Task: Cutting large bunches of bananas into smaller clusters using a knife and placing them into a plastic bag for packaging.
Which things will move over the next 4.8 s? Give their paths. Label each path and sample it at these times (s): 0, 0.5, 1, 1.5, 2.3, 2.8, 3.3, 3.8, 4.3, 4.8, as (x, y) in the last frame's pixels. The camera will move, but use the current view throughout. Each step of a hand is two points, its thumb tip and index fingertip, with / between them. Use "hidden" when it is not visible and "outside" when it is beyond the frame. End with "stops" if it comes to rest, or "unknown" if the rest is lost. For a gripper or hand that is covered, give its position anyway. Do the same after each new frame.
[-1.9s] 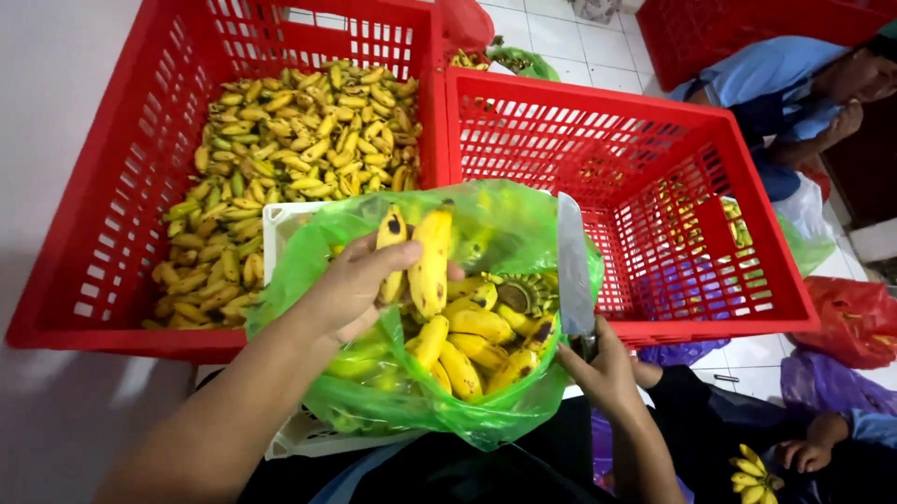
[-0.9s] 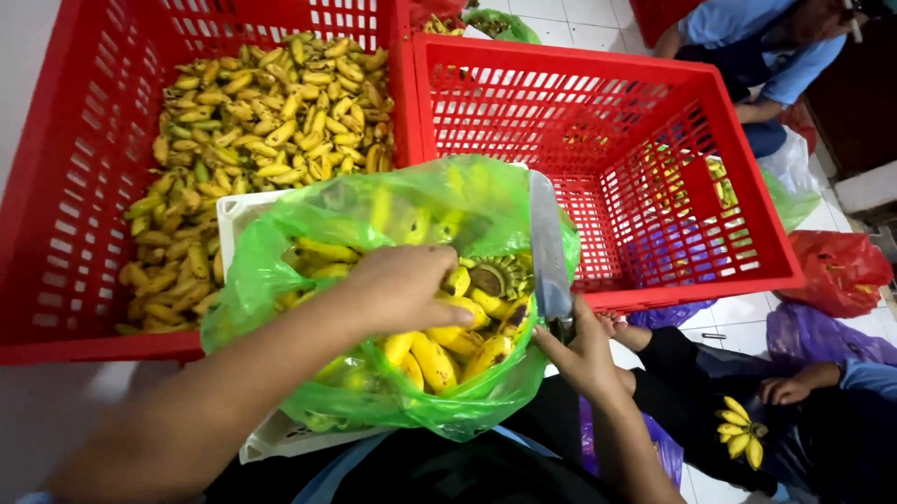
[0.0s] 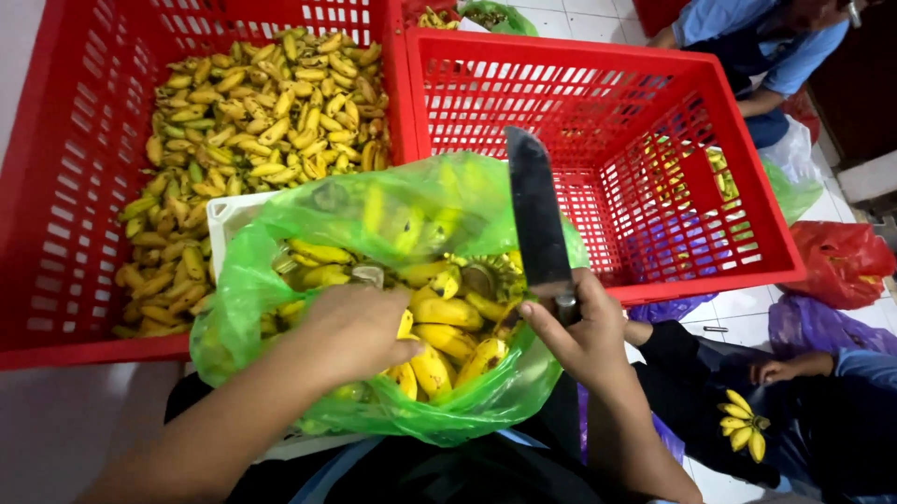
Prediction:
large kitchen knife: (540, 227) (408, 252) (498, 215) (565, 219) (549, 218) (498, 264) (518, 304) (535, 304) (552, 287) (560, 277)
small handful of yellow bananas: (402, 325) (345, 312) (340, 292) (387, 287) (147, 190) hidden hidden hidden hidden hidden
left hand: (421, 353)/(391, 321) (357, 333)/(363, 281) (361, 310)/(367, 279) (382, 283)/(384, 283) (93, 156)/(105, 157) (413, 385)/(413, 325) (363, 455)/(357, 451) (374, 419)/(382, 402) (428, 378)/(432, 371) (429, 346)/(434, 327)
right hand: (525, 306)/(540, 290) (453, 319)/(479, 285) (477, 302)/(501, 289) (535, 294)/(554, 289) (522, 296)/(537, 296) (496, 354)/(529, 341) (525, 387)/(544, 374) (531, 385)/(542, 377) (535, 382)/(543, 360) (532, 367)/(540, 354)

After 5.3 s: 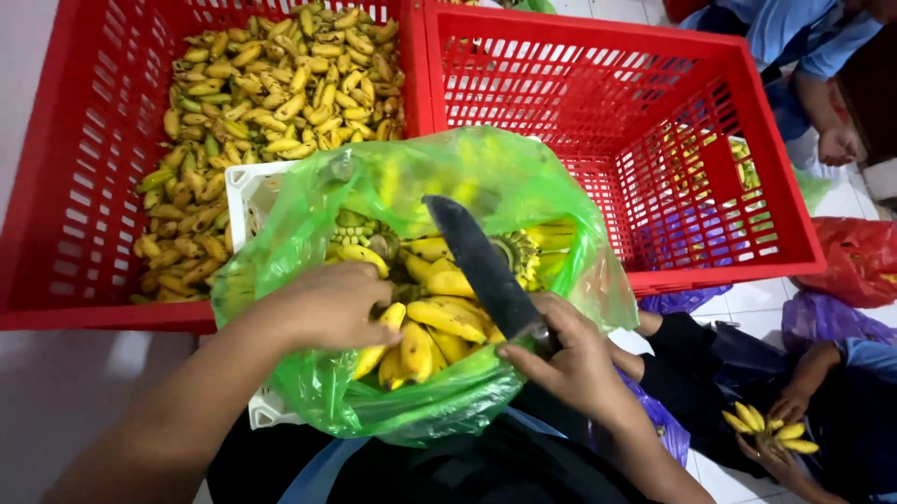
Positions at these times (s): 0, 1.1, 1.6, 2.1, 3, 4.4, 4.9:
large kitchen knife: (488, 274) (581, 237) (490, 238) (638, 202) (572, 194) (639, 193) (694, 205)
pair of spotted yellow bananas: hidden (518, 341) (322, 251) (372, 287) (417, 313) hidden hidden
bruised yellow banana: hidden hidden (449, 313) (572, 263) (445, 258) hidden hidden
single yellow banana: hidden hidden hidden hidden hidden (375, 277) (360, 229)
left hand: (401, 339)/(373, 329) (504, 339)/(505, 318) (336, 261)/(348, 227) (386, 297)/(397, 264) (440, 319)/(447, 281) (386, 277)/(390, 252) (338, 200)/(342, 204)
right hand: (500, 350)/(510, 301) (558, 327)/(579, 306) (497, 324)/(541, 286) (607, 261)/(602, 228) (496, 296)/(499, 287) (557, 270)/(565, 275) (607, 275)/(615, 274)

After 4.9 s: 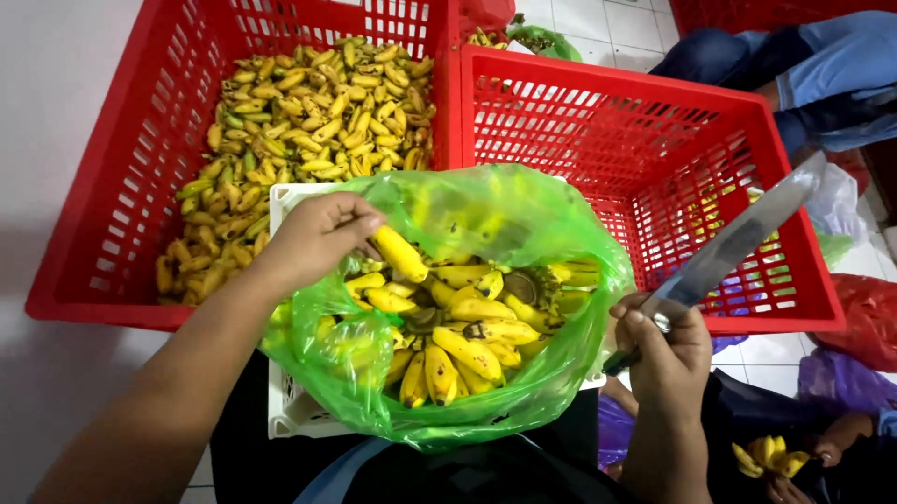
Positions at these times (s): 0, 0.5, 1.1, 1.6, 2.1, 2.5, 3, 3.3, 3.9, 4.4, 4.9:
large kitchen knife: (722, 255) (672, 238) (542, 220) (593, 247) (611, 260) (604, 260) (610, 281) (606, 285) (589, 280) (596, 292) (606, 287)
single yellow banana: (398, 252) (246, 180) hidden hidden hidden hidden hidden hidden hidden hidden hidden
left hand: (381, 224)/(384, 228) (244, 173)/(234, 155) (408, 222)/(416, 161) (439, 228)/(428, 206) (427, 243)/(408, 226) (375, 260)/(387, 250) (391, 248)/(402, 234) (372, 243)/(389, 221) (386, 261)/(387, 260) (375, 268)/(381, 257) (366, 276)/(370, 258)
right hand: (633, 315)/(641, 315) (600, 314)/(609, 320) (551, 280)/(558, 265) (585, 302)/(588, 303) (597, 310)/(598, 309) (582, 307)/(585, 310) (587, 324)/(589, 328) (585, 325)/(586, 328) (572, 321)/(574, 325) (574, 329)/(577, 336) (583, 331)/(586, 335)

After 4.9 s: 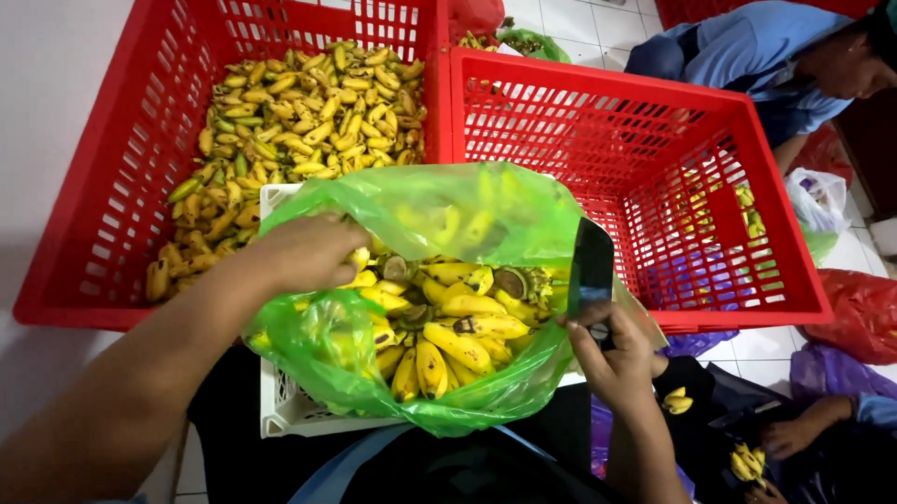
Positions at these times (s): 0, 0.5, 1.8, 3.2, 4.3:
large kitchen knife: (591, 280) (581, 274) (619, 297) (484, 59) (455, 143)
green plastic bag of bananas: (423, 297) (423, 297) (442, 302) (429, 308) (429, 308)
single yellow banana: (356, 258) (323, 236) hidden hidden hidden
large bunch of yellow bananas: (418, 245) (418, 245) (432, 252) (289, 121) (369, 171)
left hand: (355, 273)/(359, 256) (290, 239)/(330, 216) (401, 245)/(402, 219) (215, 114)/(234, 140) (331, 197)/(317, 192)
right hand: (571, 324)/(573, 327) (563, 318)/(567, 326) (596, 336)/(598, 344) (440, 205)/(448, 178) (386, 287)/(413, 234)

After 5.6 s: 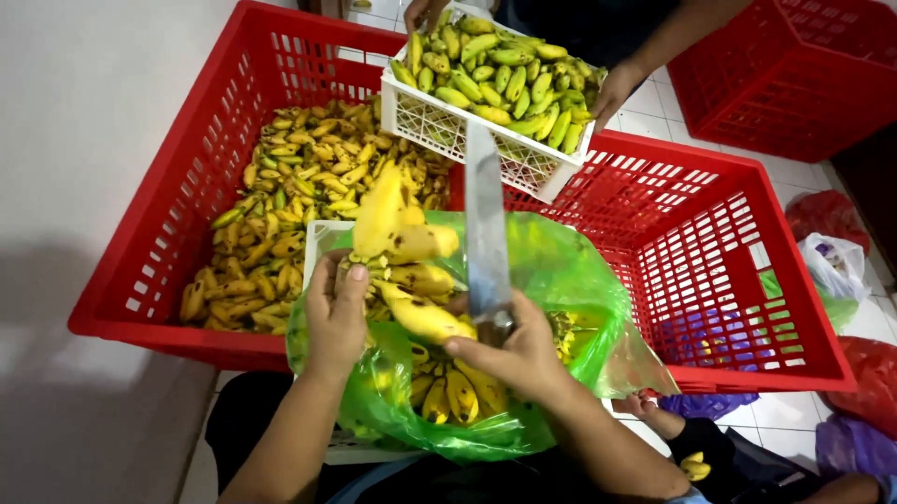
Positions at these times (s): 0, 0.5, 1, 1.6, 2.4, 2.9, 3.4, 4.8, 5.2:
large kitchen knife: (486, 231) (437, 125) (516, 214) (511, 230) (526, 268) (537, 196) (431, 188) (152, 329) (162, 337)
large bunch of yellow bananas: (399, 252) (404, 261) (410, 255) (399, 249) (362, 234) (385, 299) (311, 237) (188, 321) (182, 326)
left hand: (363, 266)/(363, 255) (376, 266)/(372, 250) (383, 268)/(378, 255) (339, 282)/(348, 250) (341, 285)/(320, 256) (318, 321)/(340, 285) (301, 286)/(276, 263) (198, 358)/(171, 345) (180, 362)/(176, 360)
right hand: (447, 357)/(464, 311) (412, 241)/(432, 200) (425, 320)/(466, 299) (477, 326)/(488, 295) (469, 362)/(498, 349) (495, 286)/(498, 258) (453, 289)/(451, 268) (200, 324)/(203, 309) (211, 323)/(211, 313)

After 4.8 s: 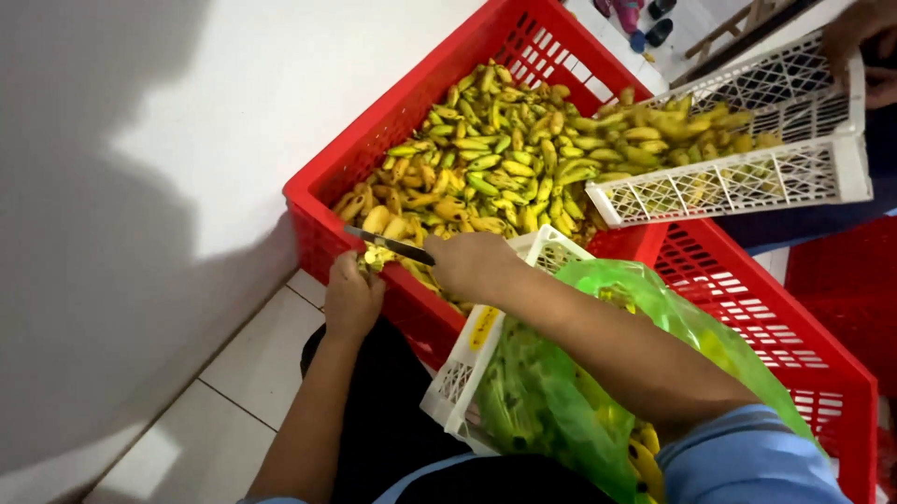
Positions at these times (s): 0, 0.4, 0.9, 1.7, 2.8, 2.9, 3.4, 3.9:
large kitchen knife: (395, 246) (377, 251) (366, 241) (353, 224) (734, 380) (766, 400) (810, 415) (810, 420)
large bunch of yellow bananas: (381, 241) (368, 240) (370, 234) (367, 237) (610, 324) (662, 351) hidden hidden
left hand: (372, 277)/(356, 253) (354, 271)/(344, 265) (361, 260)/(357, 262) (361, 252)/(353, 252) (600, 332)/(616, 305) (659, 375)/(655, 340) (697, 351)/(676, 314) (659, 371)/(606, 340)
right hand: (443, 269)/(437, 252) (429, 266)/(421, 252) (423, 267)/(424, 262) (398, 269)/(401, 265) (699, 460)/(733, 447) (716, 458)/(747, 459) (770, 465)/(762, 462) (772, 467)/(767, 466)

